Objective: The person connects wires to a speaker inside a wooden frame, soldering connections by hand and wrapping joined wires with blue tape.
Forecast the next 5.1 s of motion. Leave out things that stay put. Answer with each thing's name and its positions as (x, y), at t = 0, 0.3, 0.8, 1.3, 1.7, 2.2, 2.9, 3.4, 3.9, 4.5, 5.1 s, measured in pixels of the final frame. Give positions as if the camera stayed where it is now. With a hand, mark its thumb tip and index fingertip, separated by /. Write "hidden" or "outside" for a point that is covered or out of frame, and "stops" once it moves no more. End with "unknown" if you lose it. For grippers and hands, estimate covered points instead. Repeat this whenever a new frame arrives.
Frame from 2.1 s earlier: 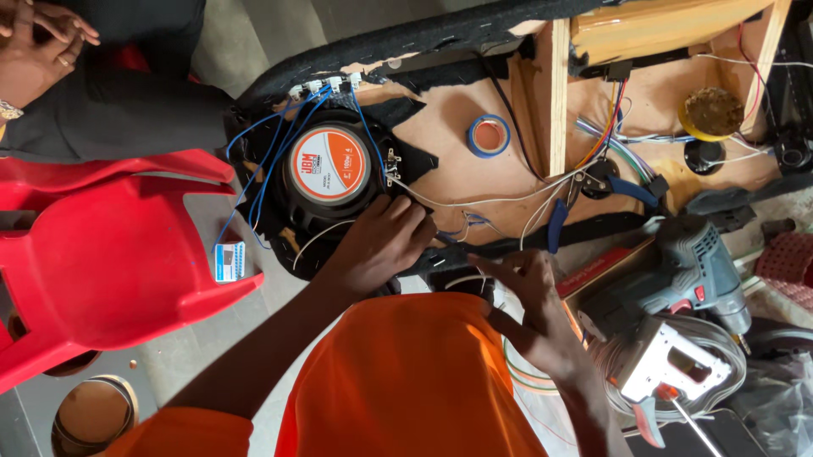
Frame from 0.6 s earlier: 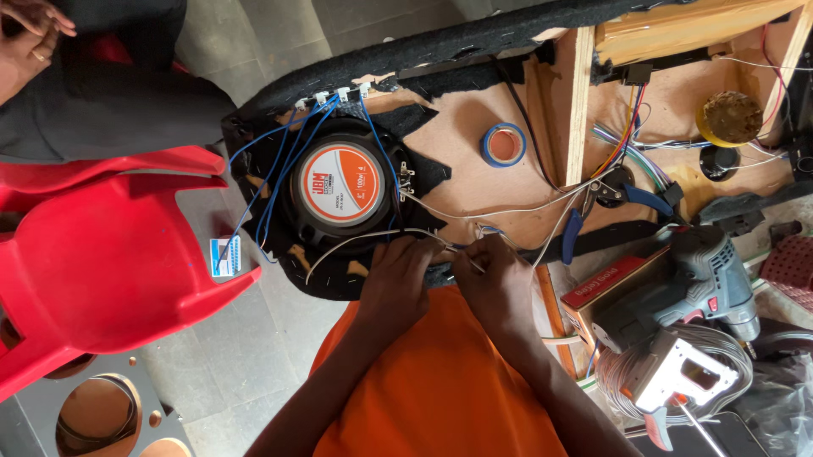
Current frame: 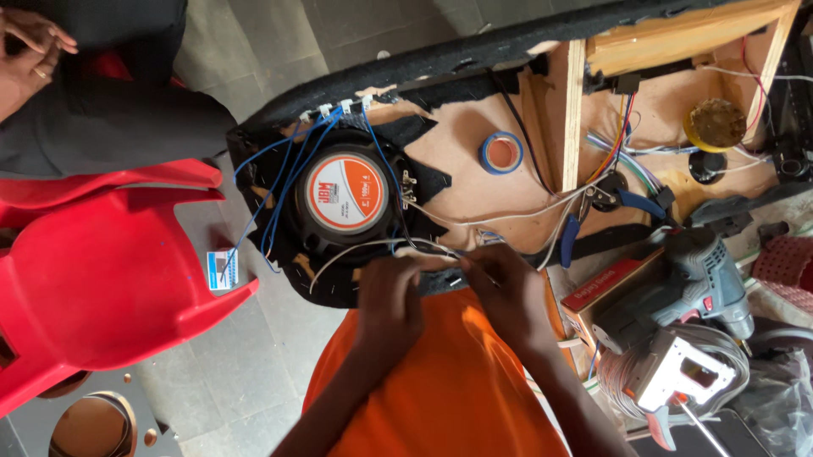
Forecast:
white two-strand speaker wire: (426, 249) (434, 258) (395, 267) (384, 250) (382, 270) (404, 249) (440, 229) (541, 249) (522, 246) (463, 209) (402, 270)
left hand: (412, 283)/(425, 263) (451, 334)/(450, 297) (375, 261)/(383, 260) (359, 244)/(366, 247) (389, 277)/(394, 266) (401, 269)/(415, 241) (441, 261)/(446, 258) unknown
right hand: (468, 267)/(472, 261) (417, 314)/(422, 300) (429, 274)/(428, 243) (427, 266)/(420, 246) (416, 268)/(408, 255) (412, 266)/(413, 249) (484, 277)/(489, 264) (471, 269)/(474, 253) (464, 277)/(470, 245) (406, 268)/(406, 262) (450, 291)/(441, 285)

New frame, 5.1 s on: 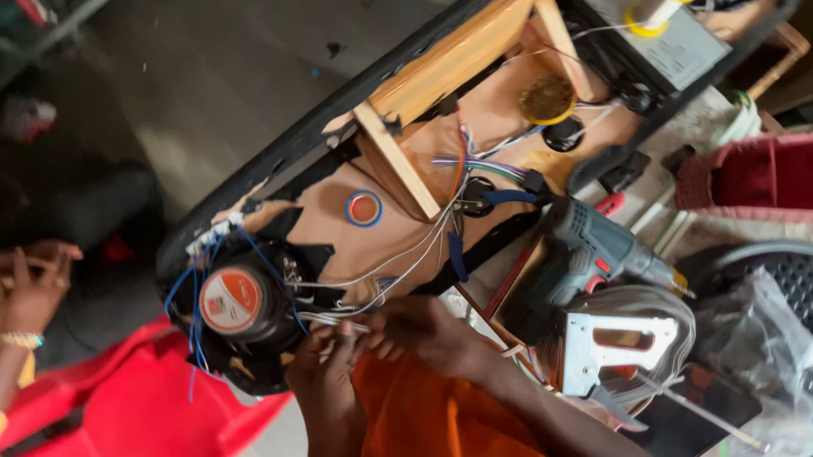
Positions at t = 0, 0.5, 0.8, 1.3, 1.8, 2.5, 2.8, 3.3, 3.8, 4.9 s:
white two-strand speaker wire: (346, 320) (340, 325) (325, 320) (331, 327) (321, 336) (318, 339) (316, 341) (318, 340) (319, 339) (321, 331)
blue-handled wire cutter: (470, 213) (457, 219) (504, 242) (388, 340) (357, 344) (353, 353) (349, 359) (347, 359) (346, 358) (336, 356)
left hand: (341, 323)/(351, 324) (343, 333)/(349, 330) (337, 330)/(343, 324) (331, 330)/(341, 328) (317, 336)/(329, 336) (319, 343)/(326, 341) (310, 343)/(319, 336) (314, 346)/(321, 342) (317, 345)/(322, 343) (343, 352)/(330, 330)
right hand: (394, 325)/(387, 322) (441, 245)/(465, 198) (501, 277)/(511, 245) (414, 353)/(397, 330) (399, 350)/(361, 324) (389, 353)/(358, 334) (388, 357)/(355, 336) (388, 361)/(352, 334) (388, 358)/(351, 335) (358, 350)/(351, 336)

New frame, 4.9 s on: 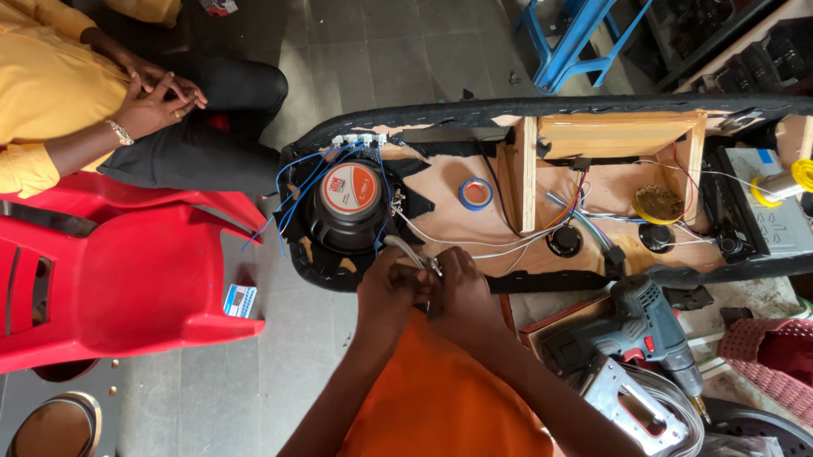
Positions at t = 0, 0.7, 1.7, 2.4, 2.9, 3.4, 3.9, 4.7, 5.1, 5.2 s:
white two-strand speaker wire: (414, 254) (419, 260) (431, 270) (431, 286) (437, 267) (427, 306) (423, 292) (440, 280) (438, 272) (436, 274)
blue-handled wire cutter: (434, 268) (423, 199) (470, 241) (465, 245) (459, 256) (555, 212) (532, 238) stops
left hand: (423, 278)/(420, 257) (417, 305)/(427, 287) (443, 232)/(441, 229) (449, 237)/(445, 233) (450, 249)/(436, 253) (437, 241)/(423, 247) (431, 231)/(431, 237) (426, 246)/(443, 238) (433, 243)/(443, 240) (434, 242)/(441, 240)
right hand: (436, 282)/(439, 267) (441, 229)/(442, 203) (489, 268)/(476, 251) (480, 274)/(472, 257) (451, 271)/(461, 264) (534, 239)/(543, 213) (462, 244)/(452, 226) (461, 247)/(468, 242) (462, 253)/(464, 251) (465, 254)/(468, 253)

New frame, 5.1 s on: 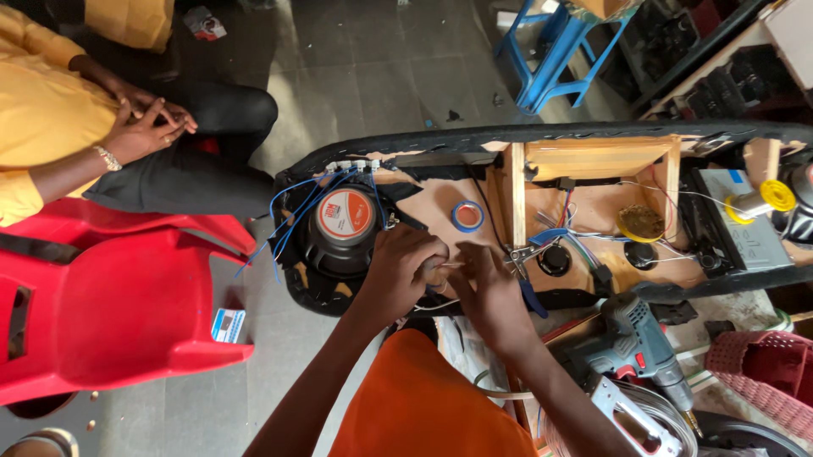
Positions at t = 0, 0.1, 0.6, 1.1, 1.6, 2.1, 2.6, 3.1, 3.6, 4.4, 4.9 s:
white two-strand speaker wire: (434, 292) (433, 294) (429, 291) (415, 277) (415, 277) (422, 279) (417, 274) (412, 263) (409, 288) (420, 278) (423, 277)
left hand: (429, 263)/(439, 261) (430, 262)/(437, 260) (432, 258)/(437, 258) (383, 243)/(389, 249) (402, 252)/(411, 258) (398, 289)/(404, 275) (404, 240)/(403, 245) (410, 225)/(396, 220) (335, 239)/(314, 238) (398, 287)/(405, 276) (405, 286)/(409, 270)
right hand: (458, 272)/(459, 270) (461, 273)/(463, 272) (459, 262)/(451, 269) (450, 266)/(454, 257) (453, 248)/(453, 249) (460, 244)/(463, 238) (454, 249)/(458, 247) (446, 266)/(454, 255) (481, 294)/(487, 296) (448, 262)/(440, 255) (439, 282)/(434, 271)

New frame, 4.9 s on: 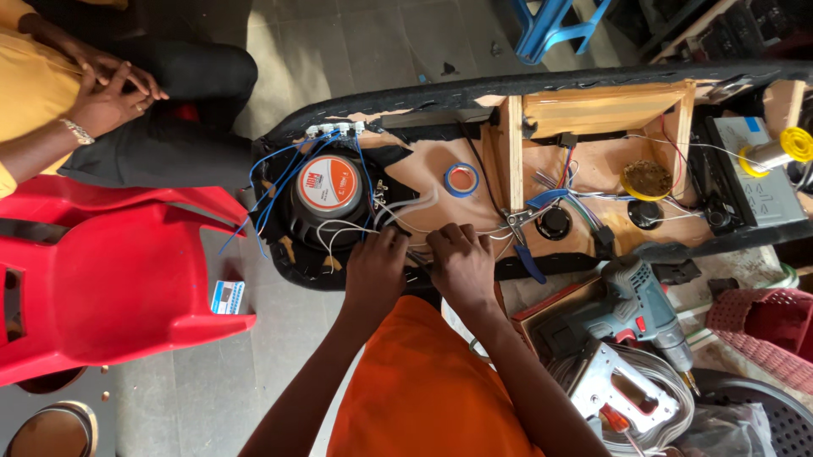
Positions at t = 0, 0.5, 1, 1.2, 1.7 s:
white two-strand speaker wire: (417, 249) (420, 238) (421, 234) (425, 233) (382, 237)
left hand: (398, 259)/(402, 242) (399, 247)/(402, 240) (402, 237)/(402, 227) (408, 242)/(408, 228) (446, 249)/(452, 242)
right hand: (434, 254)/(428, 243) (458, 253)/(440, 238) (474, 250)/(461, 234) (475, 246)/(463, 233) (474, 253)/(470, 238)

